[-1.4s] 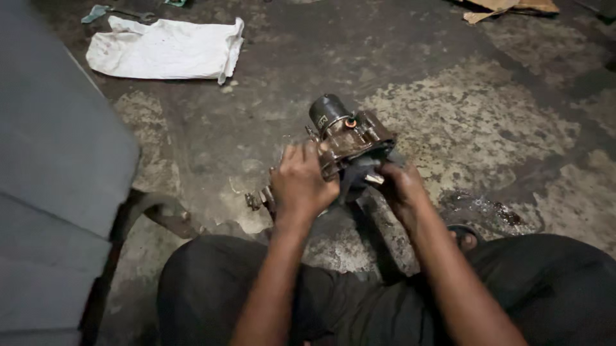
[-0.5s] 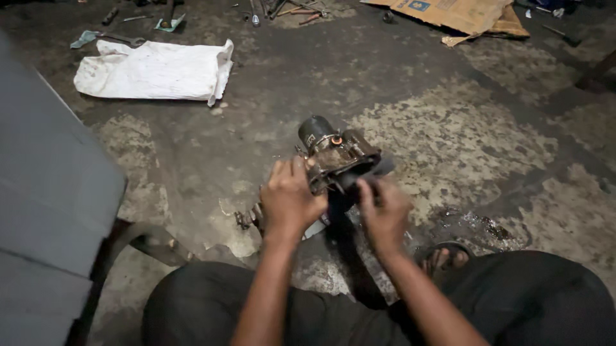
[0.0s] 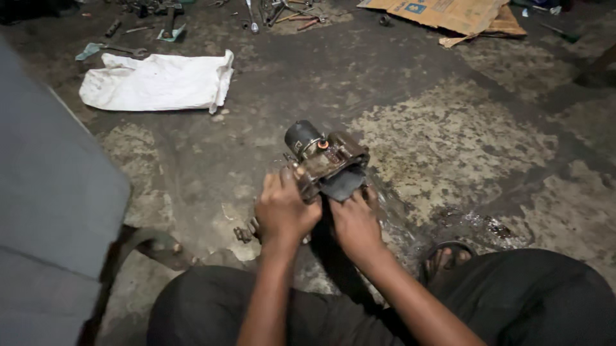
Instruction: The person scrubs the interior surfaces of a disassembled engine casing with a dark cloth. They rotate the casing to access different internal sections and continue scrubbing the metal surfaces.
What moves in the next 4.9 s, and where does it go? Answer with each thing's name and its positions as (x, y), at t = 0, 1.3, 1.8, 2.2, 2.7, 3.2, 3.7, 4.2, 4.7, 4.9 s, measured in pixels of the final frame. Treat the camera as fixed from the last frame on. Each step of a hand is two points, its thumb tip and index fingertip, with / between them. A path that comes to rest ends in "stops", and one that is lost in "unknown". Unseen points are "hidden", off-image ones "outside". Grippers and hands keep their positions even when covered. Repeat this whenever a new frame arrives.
metal engine casing: (316, 181) (309, 187) (288, 187) (283, 188) (282, 190) (288, 191) (288, 186) (288, 190) (284, 192) (277, 192)
dark grey cloth: (344, 185) (351, 186) (421, 177) (415, 184) (391, 203) (376, 215) (319, 184) (322, 184) (362, 199) (358, 204)
left hand: (311, 191)/(293, 170) (304, 200)/(281, 177) (274, 186)/(244, 174) (262, 183)/(233, 176) (262, 185)/(231, 176) (265, 192)/(236, 179) (271, 194)/(244, 174) (279, 194)/(253, 178) (260, 187)/(231, 173) (255, 186)/(231, 174)
right hand: (338, 213)/(334, 202) (356, 227)/(352, 218) (457, 161)/(449, 167) (448, 173)/(441, 173) (420, 190)/(414, 186) (402, 202)/(396, 197) (327, 198)/(332, 187) (322, 195)/(338, 183) (375, 180)/(381, 171) (362, 196)/(372, 187)

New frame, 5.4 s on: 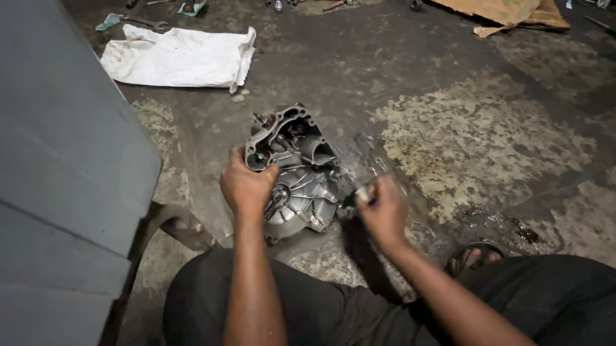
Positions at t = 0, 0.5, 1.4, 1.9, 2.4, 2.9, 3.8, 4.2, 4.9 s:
dark grey cloth: (354, 202) (329, 190) (323, 207) (332, 198) (318, 197) (320, 190) (334, 197) (324, 189) (316, 190)
right hand: (361, 197)/(370, 191) (316, 209)/(315, 195) (329, 213)/(329, 201) (330, 219)/(331, 206) (318, 220)/(301, 194) (314, 213)/(302, 195) (336, 218)/(328, 200) (328, 211)/(320, 200) (331, 201)/(321, 183)

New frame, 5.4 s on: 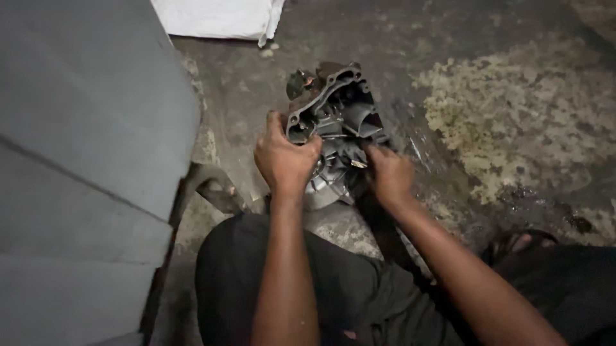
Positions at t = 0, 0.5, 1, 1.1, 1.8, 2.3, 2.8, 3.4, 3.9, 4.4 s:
metal engine casing: (333, 135) (330, 131) (331, 131) (327, 133) (330, 134) (327, 134) (340, 128) (350, 132) (350, 129) (338, 139)
dark grey cloth: (356, 154) (342, 155) (348, 169) (357, 161) (403, 161) (388, 134) (372, 133) (381, 136) (366, 170) (421, 150)
left hand: (315, 132)/(286, 116) (314, 132)/(285, 116) (312, 129)/(281, 112) (312, 130)/(283, 113) (313, 132)/(284, 113) (313, 132)/(284, 113) (329, 151)/(299, 126) (337, 155)/(311, 127) (339, 151)/(314, 121) (323, 144)/(296, 122)
right hand: (370, 169)/(362, 145) (340, 175)/(331, 148) (348, 182)/(347, 161) (364, 170)/(366, 152) (408, 132)/(418, 123) (414, 112)/(414, 121) (349, 173)/(346, 142) (357, 172)/(360, 149) (373, 191)/(361, 158) (452, 112)/(427, 114)

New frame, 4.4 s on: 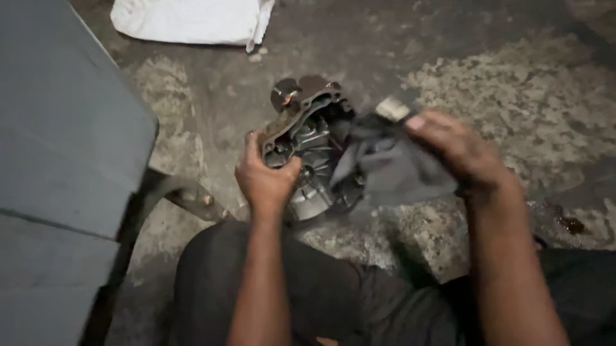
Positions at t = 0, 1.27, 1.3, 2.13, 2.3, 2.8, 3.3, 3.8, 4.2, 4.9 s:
dark grey cloth: (390, 161) (423, 136) (423, 137) (400, 157) (405, 165) (390, 155) (408, 148) (424, 172) (450, 140) (466, 168)
right hand: (418, 124)/(396, 125) (452, 98)/(435, 101) (451, 96)/(433, 101) (422, 140)/(423, 129) (426, 132)/(430, 124) (417, 134)/(411, 129) (458, 110)/(460, 109) (461, 123)/(465, 125) (476, 103)/(471, 102) (465, 144)/(451, 120)

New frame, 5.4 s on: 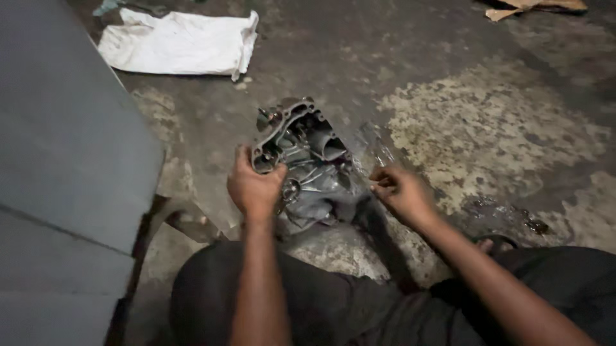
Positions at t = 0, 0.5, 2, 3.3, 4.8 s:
metal engine casing: (302, 165) (294, 167) (295, 167) (301, 166) (311, 181)
dark grey cloth: (329, 200) (318, 200) (326, 217) (376, 238) (356, 226)
left hand: (281, 162)/(255, 149) (280, 164)/(255, 150) (279, 162)/(253, 148) (283, 159)/(258, 146) (293, 169)/(265, 162)
right hand: (375, 188)/(375, 178) (354, 215)/(342, 192) (337, 223)/(334, 206) (389, 210)/(385, 200) (357, 208)/(360, 204)

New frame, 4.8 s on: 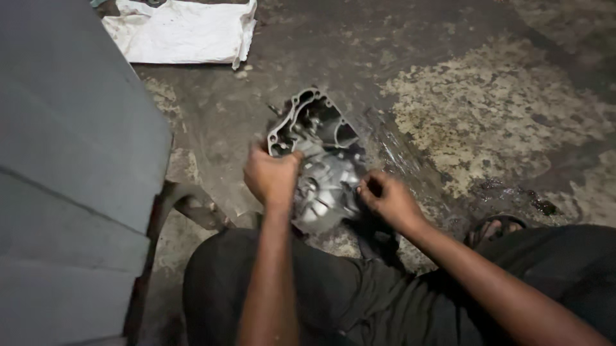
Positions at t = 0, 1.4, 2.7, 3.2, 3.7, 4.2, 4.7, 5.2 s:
metal engine casing: (316, 160) (363, 166) (363, 166) (363, 166) (347, 170) (349, 167) stops
dark grey cloth: (361, 207) (394, 200) (394, 200) (388, 201) (376, 156) (338, 177) (332, 195) (332, 180)
left hand: (296, 153)/(268, 147) outside outside (332, 111)/(327, 109) (293, 114)/(309, 127) (301, 119)/(311, 135) stops
right hand: (361, 191)/(364, 188) (407, 222)/(406, 214) (424, 256)/(420, 247) (381, 211)/(385, 192) (372, 171)/(380, 157) (333, 164)/(330, 148) (345, 203)/(319, 173) (341, 183)/(319, 148)

